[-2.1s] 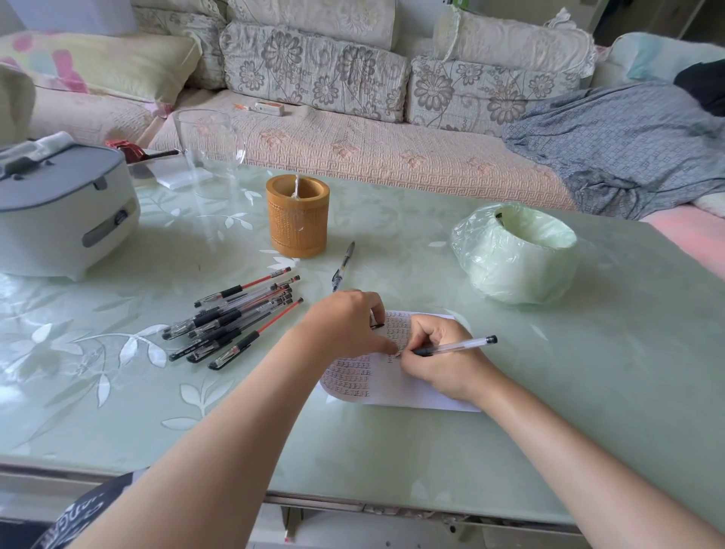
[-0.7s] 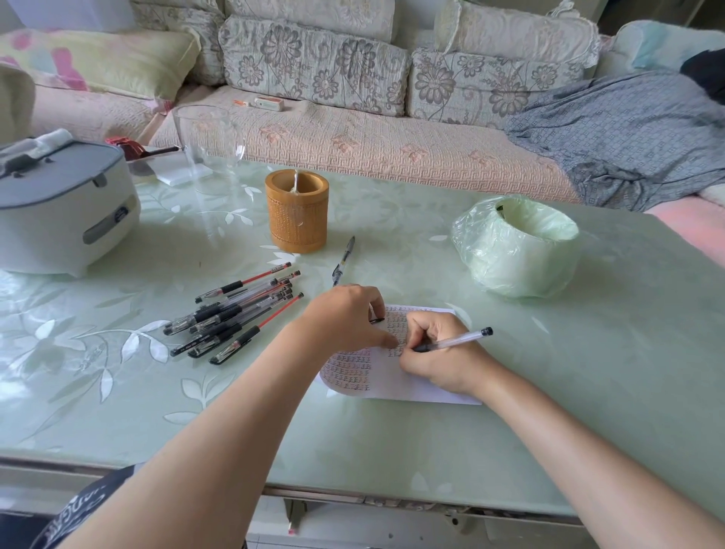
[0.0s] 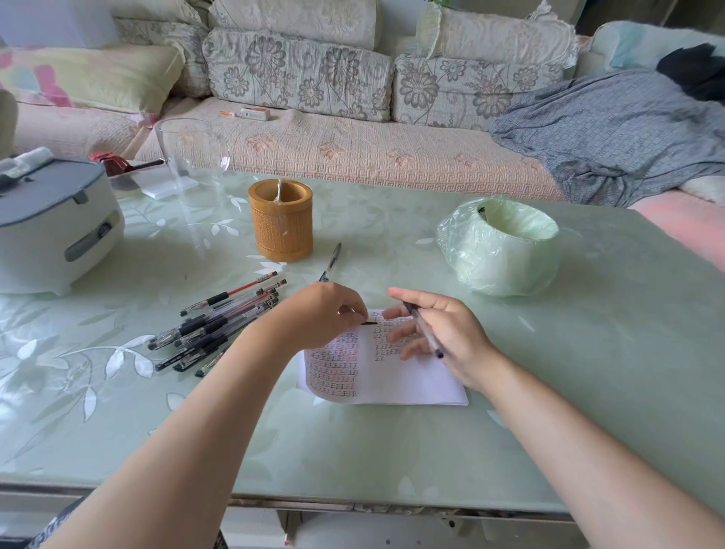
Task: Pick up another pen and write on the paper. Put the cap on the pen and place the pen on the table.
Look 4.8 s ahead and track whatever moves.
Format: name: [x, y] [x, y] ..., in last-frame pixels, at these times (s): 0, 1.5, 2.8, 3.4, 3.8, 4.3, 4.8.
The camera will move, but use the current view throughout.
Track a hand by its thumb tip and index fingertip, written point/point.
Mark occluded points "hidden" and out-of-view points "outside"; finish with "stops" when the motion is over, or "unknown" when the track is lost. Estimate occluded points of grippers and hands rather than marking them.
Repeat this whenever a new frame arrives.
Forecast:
black gel pen with whitish barrel: [424, 329] [440, 325] [337, 258] stops
red gel pen: [230, 350] [230, 350] [230, 350] [244, 311] [266, 300] [351, 320] [405, 325]
clear pen cap with black clip: [364, 321] [394, 335] [340, 248] [344, 249] stops
clear pen cap with black clip: [206, 369] [206, 369] hidden hidden hidden [320, 312] [377, 323]
left hand: [359, 316]/[366, 317] [400, 336]/[393, 340] [254, 319]/[251, 317] [247, 308]/[250, 312] [278, 297]/[276, 293] [343, 318]/[347, 316] [365, 314]/[373, 314]
right hand: [412, 314]/[388, 294] [379, 338]/[424, 345] [347, 283]/[350, 289] [302, 284]/[289, 277] [300, 291]/[292, 287] [368, 312]/[354, 308] [411, 324]/[394, 317]

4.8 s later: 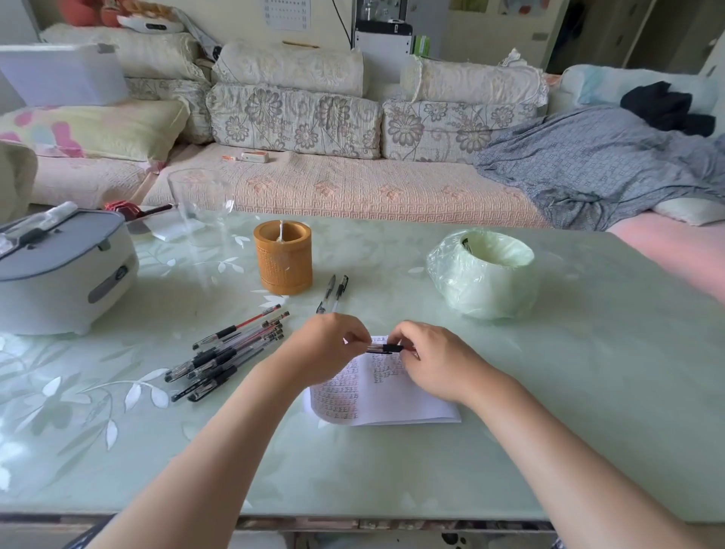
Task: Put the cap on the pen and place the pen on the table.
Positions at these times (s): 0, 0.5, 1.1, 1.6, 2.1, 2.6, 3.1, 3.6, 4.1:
red gel pen: [399, 349] [421, 346] [409, 345] [404, 345] [425, 331] [413, 333] [424, 360] [422, 365] [423, 372]
clear pen cap with black clip: [374, 349] [380, 336] [364, 348] [370, 347] [354, 353] [344, 358] [352, 358] stops
left hand: [363, 341]/[370, 340] [379, 343]/[385, 340] [352, 346]/[359, 344] [372, 367]/[378, 339] [365, 369]/[363, 337] [352, 378]/[353, 342] [379, 374]/[364, 351] stops
right hand: [405, 349]/[389, 342] [388, 340]/[388, 347] [403, 345]/[395, 338] [390, 345]/[382, 334] [399, 336]/[384, 338] [386, 347]/[375, 344] [381, 379]/[393, 375] [379, 381]/[395, 380] [384, 385]/[398, 381]

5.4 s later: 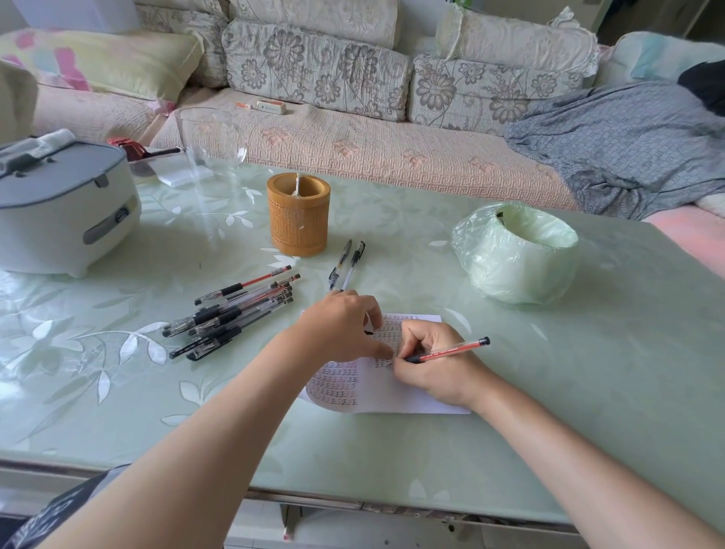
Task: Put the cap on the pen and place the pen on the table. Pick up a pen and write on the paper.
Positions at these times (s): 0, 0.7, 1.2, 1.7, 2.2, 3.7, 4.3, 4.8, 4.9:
red gel pen: [446, 351] [450, 326] [409, 298] [404, 311] [420, 307] [355, 274] [359, 269] stops
black gel pen with clear barrel: hidden hidden hidden hidden hidden hidden [267, 306] [309, 298] [330, 302]
clear pen cap with black clip: [368, 332] [358, 331] [363, 316] [374, 314] [394, 315] hidden hidden hidden hidden
left hand: [393, 352]/[377, 324] [362, 345]/[364, 321] [353, 310]/[358, 315] [365, 309]/[371, 313] [399, 313]/[393, 323] [260, 305]/[261, 301] [265, 306]/[257, 306] [275, 303]/[267, 321] [298, 303]/[291, 322]
right hand: [398, 364]/[412, 362] [404, 331]/[400, 324] [408, 303]/[404, 289] [393, 311]/[380, 306] [364, 329]/[421, 321] [360, 283]/[362, 298] [272, 316]/[263, 309] [342, 294]/[332, 291] [345, 302]/[329, 294]

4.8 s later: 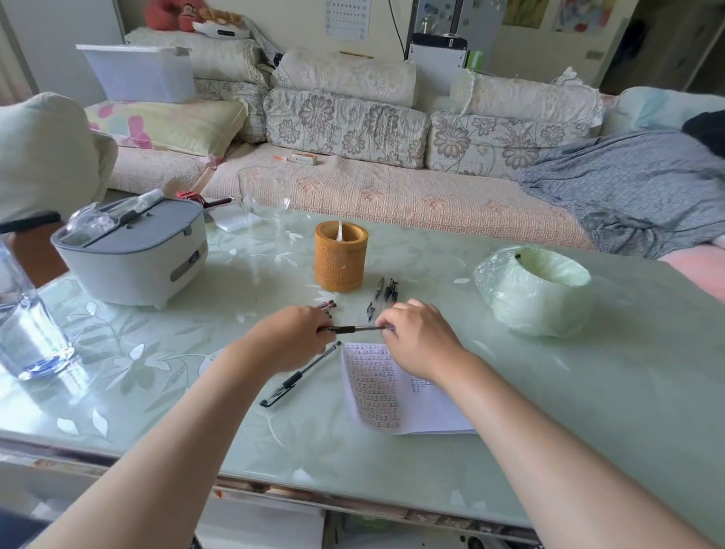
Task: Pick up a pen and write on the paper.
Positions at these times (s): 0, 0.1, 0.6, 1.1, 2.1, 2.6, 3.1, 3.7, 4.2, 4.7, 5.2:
black gel pen with clear barrel: [357, 328] [375, 332] [448, 360] [485, 369] [476, 352] [483, 374] [481, 377] stops
left hand: [330, 331]/[322, 347] [349, 332]/[343, 348] [407, 350]/[411, 356] [431, 359]/[433, 353] [420, 370]/[404, 355] [423, 372]/[408, 353] [431, 372]/[411, 352] stops
right hand: [384, 325]/[375, 322] [387, 332]/[373, 325] [430, 359]/[428, 356] [442, 352]/[437, 354] [443, 357]/[437, 357] [439, 384]/[446, 382] [438, 387]/[450, 386] stops

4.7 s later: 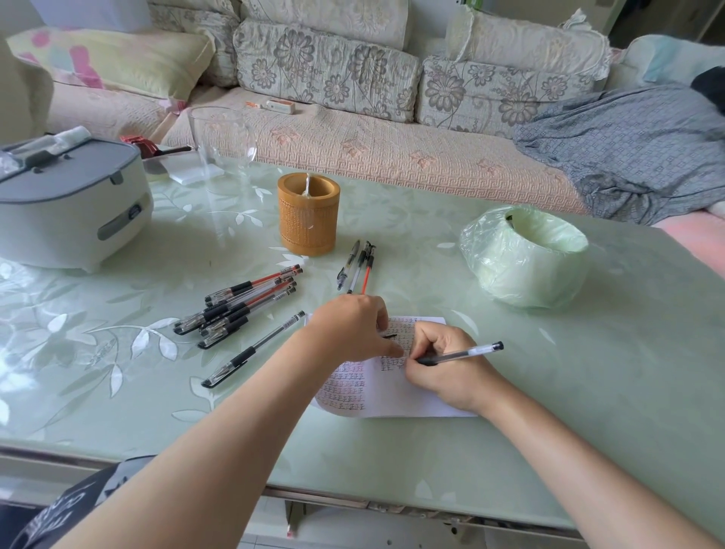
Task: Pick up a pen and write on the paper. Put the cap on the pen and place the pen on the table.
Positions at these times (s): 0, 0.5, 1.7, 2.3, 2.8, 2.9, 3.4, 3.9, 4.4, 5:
black gel pen with clear barrel: [460, 354] [459, 358] [429, 325] [437, 335] [411, 335] [398, 321] [378, 269] [370, 271] [375, 271] [381, 271]
black gel pen with clear barrel: [254, 350] [254, 350] [254, 350] [254, 350] [254, 350] [254, 350] [254, 350] [242, 336] [306, 294] [365, 320]
clear pen cap with black clip: [390, 335] [389, 335] [381, 319] [390, 350] hidden hidden hidden hidden hidden hidden
clear pen cap with black clip: [213, 379] [213, 379] [213, 379] [213, 379] [213, 379] [213, 379] [213, 379] hidden hidden [316, 313]
left hand: [403, 347]/[382, 323] [404, 348]/[383, 324] [370, 322]/[375, 311] [406, 343]/[398, 352] [393, 335]/[384, 344] [370, 312]/[367, 320] [290, 321]/[284, 306] [267, 313]/[272, 319] [309, 290]/[316, 290] [330, 318]/[333, 308]
right hand: [411, 367]/[426, 366] [412, 369]/[424, 366] [419, 330]/[411, 319] [378, 358]/[422, 352] [370, 349]/[395, 333] [395, 334]/[394, 311] [401, 302]/[396, 311] [382, 291]/[387, 293] [351, 286]/[327, 264] [403, 315]/[393, 309]

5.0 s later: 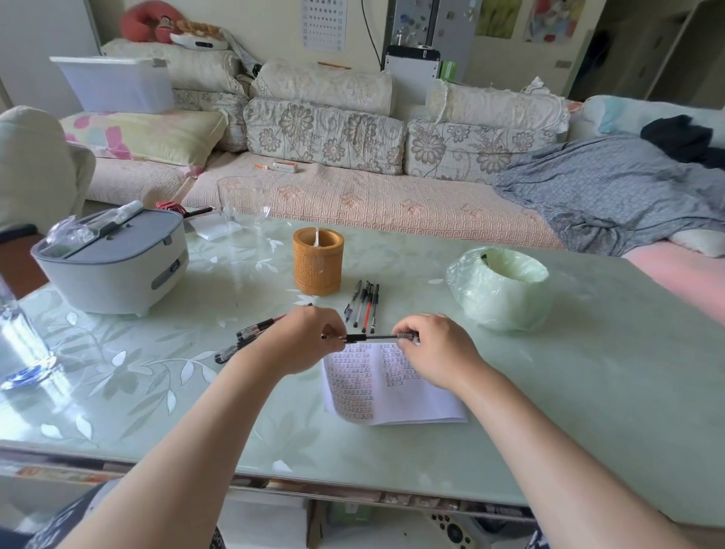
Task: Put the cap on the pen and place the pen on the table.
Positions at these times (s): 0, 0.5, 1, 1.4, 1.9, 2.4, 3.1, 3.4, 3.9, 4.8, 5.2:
black gel pen with clear barrel: [372, 337] [411, 351] [423, 349] [428, 356] [438, 368] [455, 365] [452, 370] stops
clear pen cap with black clip: [333, 337] [380, 346] [389, 349] stops
left hand: [343, 343]/[344, 335] [389, 358]/[394, 347] [397, 342]/[398, 346] [390, 342]/[395, 341] [384, 352]/[395, 349] [401, 363]/[394, 349] [408, 370]/[394, 347] stops
right hand: [401, 338]/[392, 334] [392, 350]/[399, 361] [406, 342]/[410, 348] [428, 353]/[411, 336] [435, 366]/[408, 339] [422, 373]/[416, 369] [414, 380]/[422, 379] [416, 382]/[425, 379] stops

